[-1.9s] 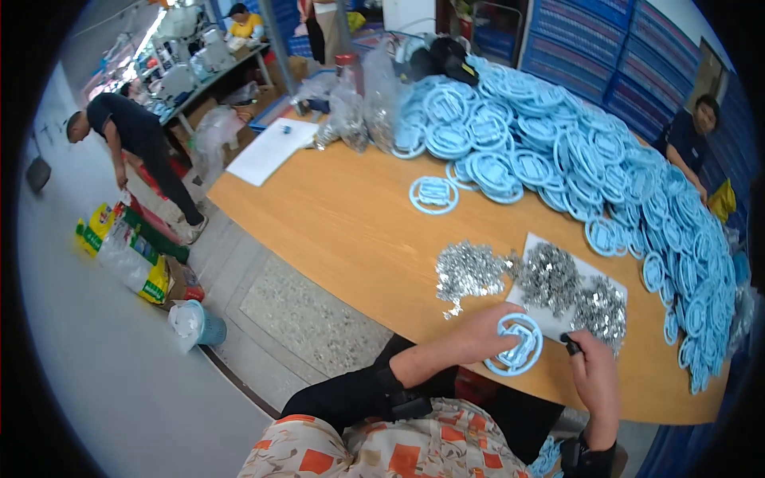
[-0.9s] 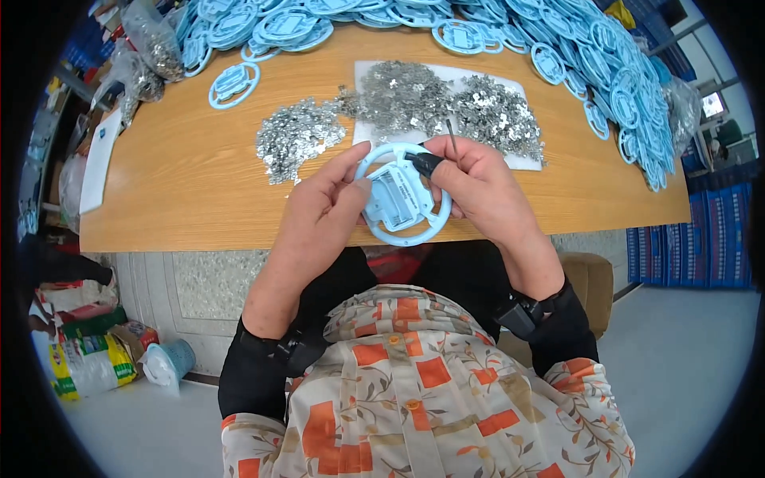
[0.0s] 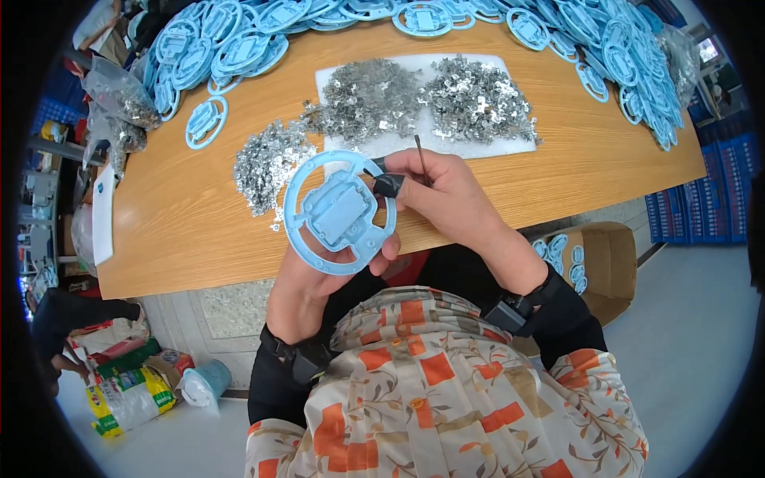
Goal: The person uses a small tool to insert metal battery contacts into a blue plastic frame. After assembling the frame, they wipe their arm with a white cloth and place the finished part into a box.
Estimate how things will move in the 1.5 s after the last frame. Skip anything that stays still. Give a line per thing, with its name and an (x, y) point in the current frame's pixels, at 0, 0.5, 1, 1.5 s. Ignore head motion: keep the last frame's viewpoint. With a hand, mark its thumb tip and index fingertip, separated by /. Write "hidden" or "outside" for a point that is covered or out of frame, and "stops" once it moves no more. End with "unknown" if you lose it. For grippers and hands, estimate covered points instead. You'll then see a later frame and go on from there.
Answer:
light blue round plastic frame: (339, 213) (380, 215) (586, 228) (599, 267)
left hand: (340, 193)/(376, 184) (373, 208)/(421, 203) (445, 228)/(461, 225) (434, 230)/(445, 220)
right hand: (388, 184)/(380, 174) (425, 177)/(413, 176) (611, 218)/(608, 220) (622, 273)/(618, 267)

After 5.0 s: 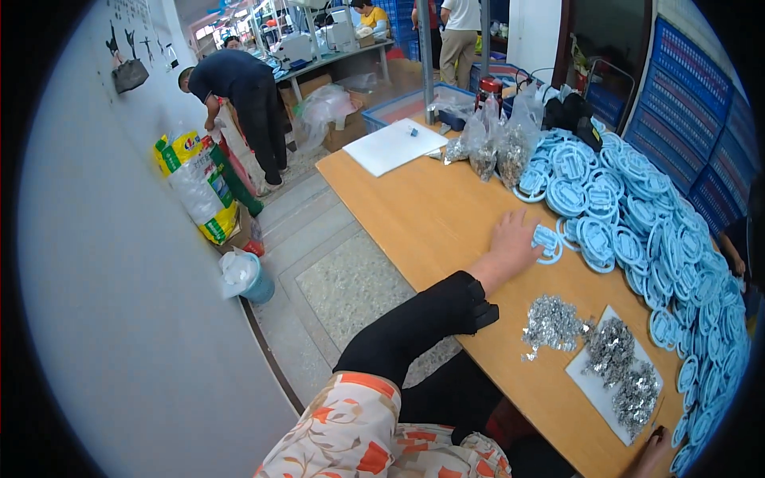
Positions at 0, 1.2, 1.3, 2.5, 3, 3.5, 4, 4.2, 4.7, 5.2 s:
light blue round plastic frame: (544, 245) (521, 248) (523, 248) (549, 342) (554, 381) (558, 404) (558, 407) (559, 407) (556, 397) (555, 395)
left hand: (541, 247)/(538, 221) (519, 245)/(516, 224) (522, 245)/(517, 224) (545, 357)/(560, 296) (543, 399)/(569, 347) (549, 423)/(573, 376) (531, 393)/(533, 382) (477, 353)/(482, 348) (43, 286)/(35, 213) (315, 283)/(344, 277)
right hand: (659, 439)/(663, 431) (657, 429)/(660, 422) (657, 430)/(660, 423) (659, 419)/(655, 421) (614, 411)/(607, 402) (575, 404)/(568, 406) (581, 399)/(570, 409) (589, 397)/(577, 409) stops

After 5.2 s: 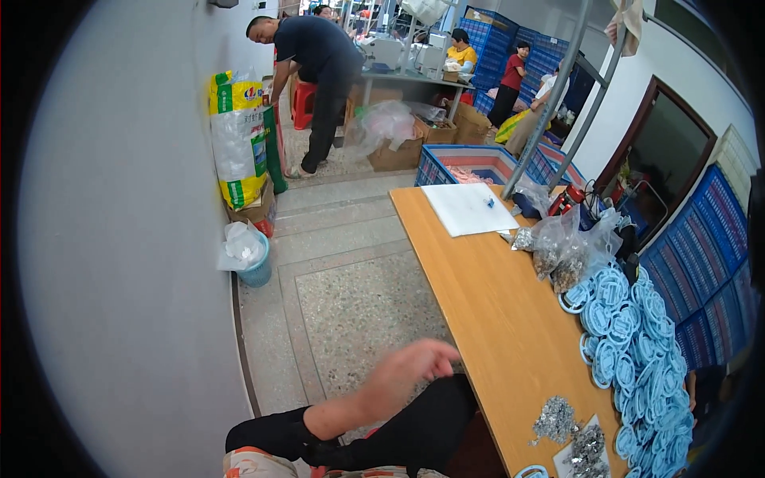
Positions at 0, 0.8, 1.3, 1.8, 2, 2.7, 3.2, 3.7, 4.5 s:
light blue round plastic frame: (532, 473) (533, 474) (534, 470) (534, 472) (534, 472) (534, 472) (533, 473) (533, 474) (460, 412)
right hand: (561, 476)/outside outside outside outside (558, 477)/outside outside outside (572, 474)/outside (470, 401)/(469, 358)

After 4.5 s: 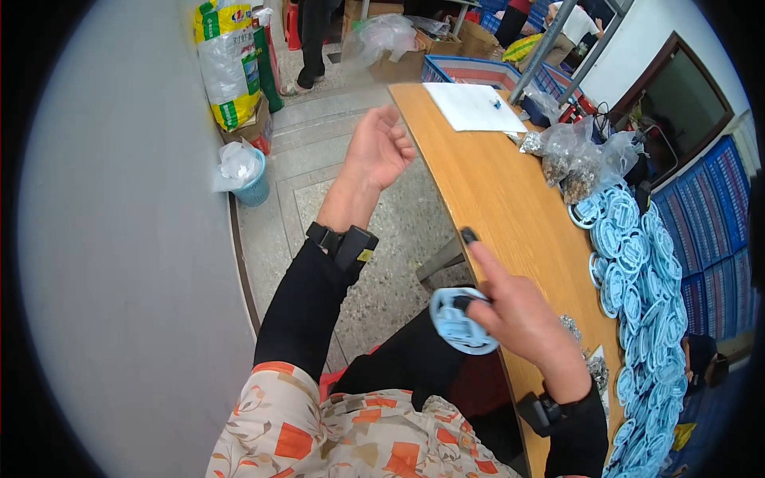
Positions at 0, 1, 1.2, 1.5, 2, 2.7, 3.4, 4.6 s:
light blue round plastic frame: (464, 320) (541, 204) (544, 197) (552, 188) (555, 184) (559, 186) (557, 187) (554, 191)
left hand: (386, 107)/(393, 115) (546, 367)/(572, 321) (542, 368)/(568, 317) (544, 362)/(564, 302) (533, 340)/(545, 301) (529, 332)/(542, 298) (531, 338)/(543, 304) (521, 358)/(520, 359)
right hand: (475, 308)/(473, 256) (565, 209)/(557, 208) (567, 204)/(564, 208) (572, 196)/(569, 198) (577, 190)/(572, 194) (581, 194)/(575, 199) (578, 197)/(574, 200) (578, 203)/(578, 196)

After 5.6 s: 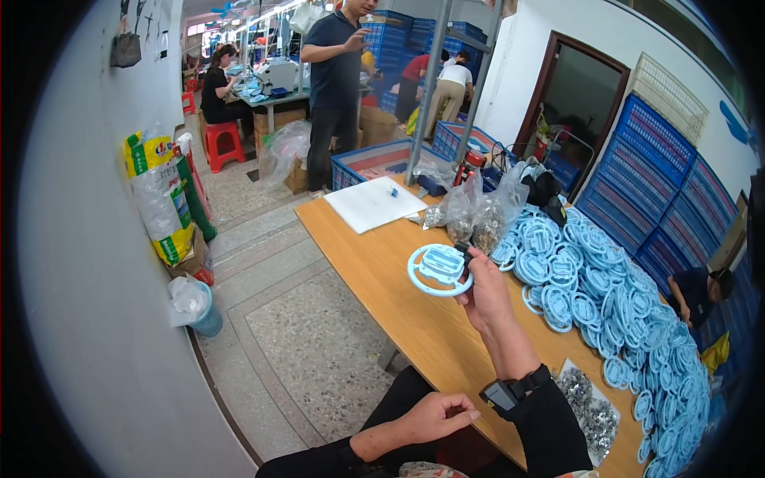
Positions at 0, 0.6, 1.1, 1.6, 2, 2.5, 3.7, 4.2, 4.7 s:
light blue round plastic frame: (440, 270) (441, 272) (439, 281) (509, 316) (562, 342) (565, 356) (565, 375) (601, 403) (601, 454)
small thin metal tool: hidden hidden hidden hidden hidden hidden hidden (647, 387) (640, 444)
left hand: (476, 416)/(471, 418) (473, 420)/(472, 420) (472, 418)/(479, 415) (507, 421)/(512, 418) (519, 414)/(522, 413) (513, 408)/(515, 406) (508, 410)/(512, 406) (503, 396)/(500, 397) (499, 381)/(491, 393)
right hand: (470, 259)/(464, 254) (471, 260)/(463, 255) (467, 262)/(458, 252) (536, 296)/(522, 283) (591, 335)/(587, 309) (589, 348)/(588, 331) (590, 361)/(586, 347) (625, 391)/(623, 380) (625, 442)/(624, 434)

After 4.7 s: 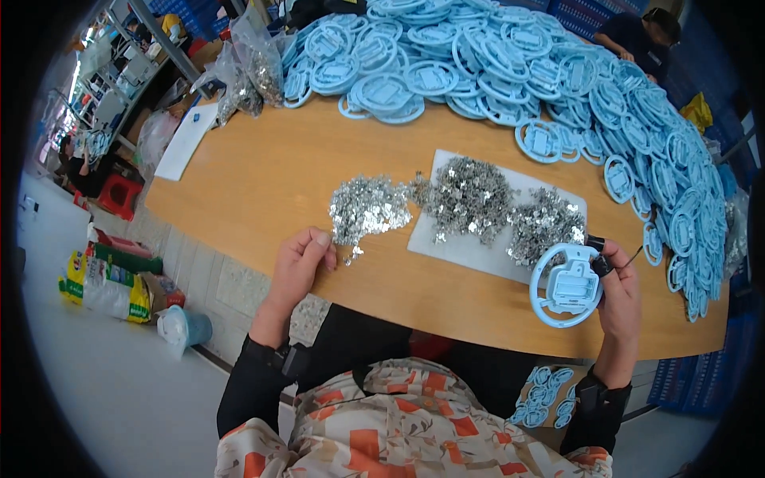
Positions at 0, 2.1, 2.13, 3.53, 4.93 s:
light blue round plastic frame: (567, 284) (471, 290) (471, 292) (476, 305) (465, 306)
small thin metal tool: (630, 259) hidden hidden hidden (526, 295)
small metal battery contact: hidden hidden hidden (573, 291) (498, 278)
left hand: (325, 235)/(329, 253) (454, 266)/(469, 259) (456, 266)/(469, 259) (479, 267)/(487, 269) (480, 276)/(484, 275)
right hand: (600, 259)/(594, 243) (500, 318)/(496, 303) (501, 318)/(498, 303) (578, 306)/(583, 296) (507, 301)/(512, 289)

